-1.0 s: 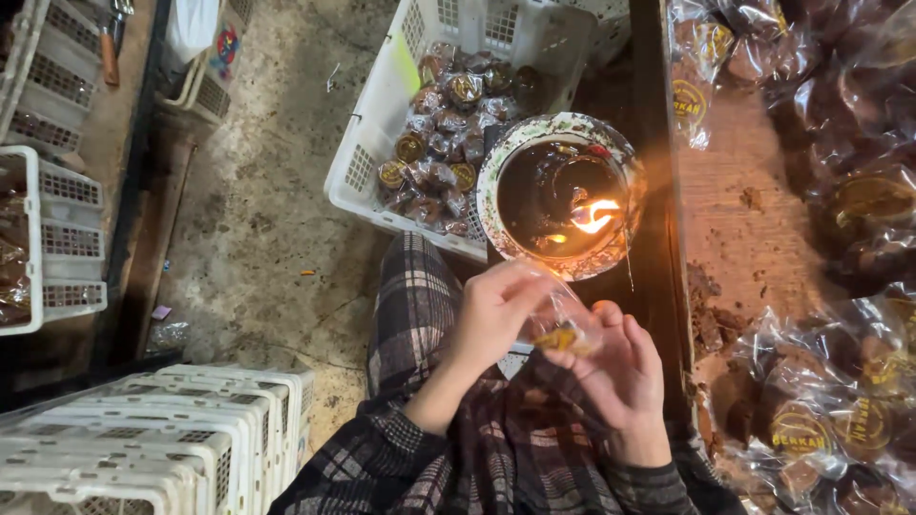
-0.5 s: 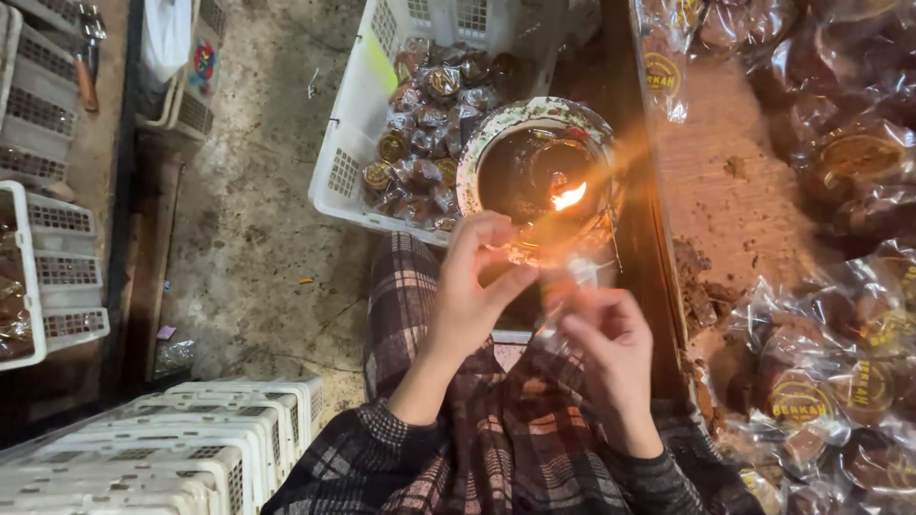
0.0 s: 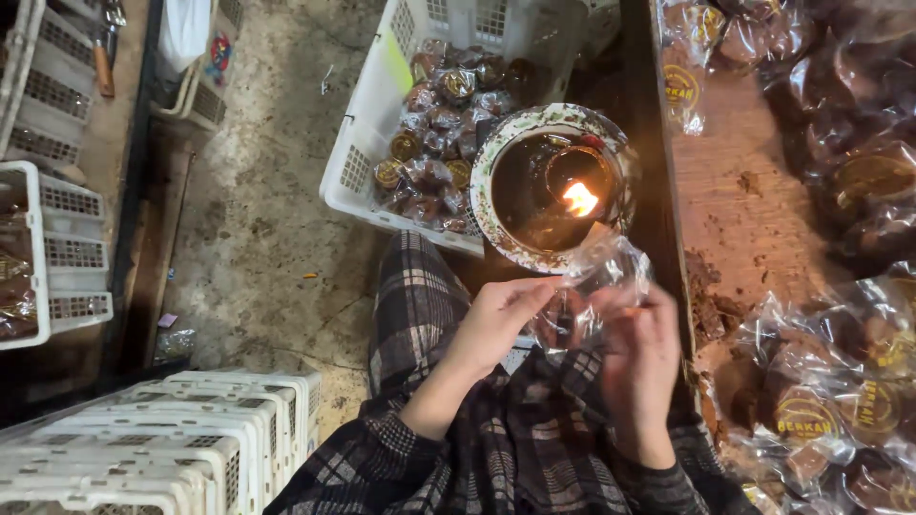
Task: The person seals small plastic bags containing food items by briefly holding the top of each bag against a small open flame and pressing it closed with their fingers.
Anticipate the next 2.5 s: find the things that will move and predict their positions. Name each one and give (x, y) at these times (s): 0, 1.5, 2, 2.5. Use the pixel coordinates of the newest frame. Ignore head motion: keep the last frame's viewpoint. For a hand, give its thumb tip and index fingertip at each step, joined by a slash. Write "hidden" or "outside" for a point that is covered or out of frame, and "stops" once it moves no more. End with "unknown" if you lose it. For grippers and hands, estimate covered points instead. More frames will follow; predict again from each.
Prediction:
clear plastic bag with brown food item: (591, 293) (563, 315) (561, 306) (569, 294)
left hand: (552, 294)/(566, 283) (552, 311)/(547, 288) (550, 326)/(546, 277) (548, 337)/(543, 270)
right hand: (638, 313)/(632, 293) (557, 334)/(561, 306) (573, 340)/(578, 310) (603, 325)/(587, 288)

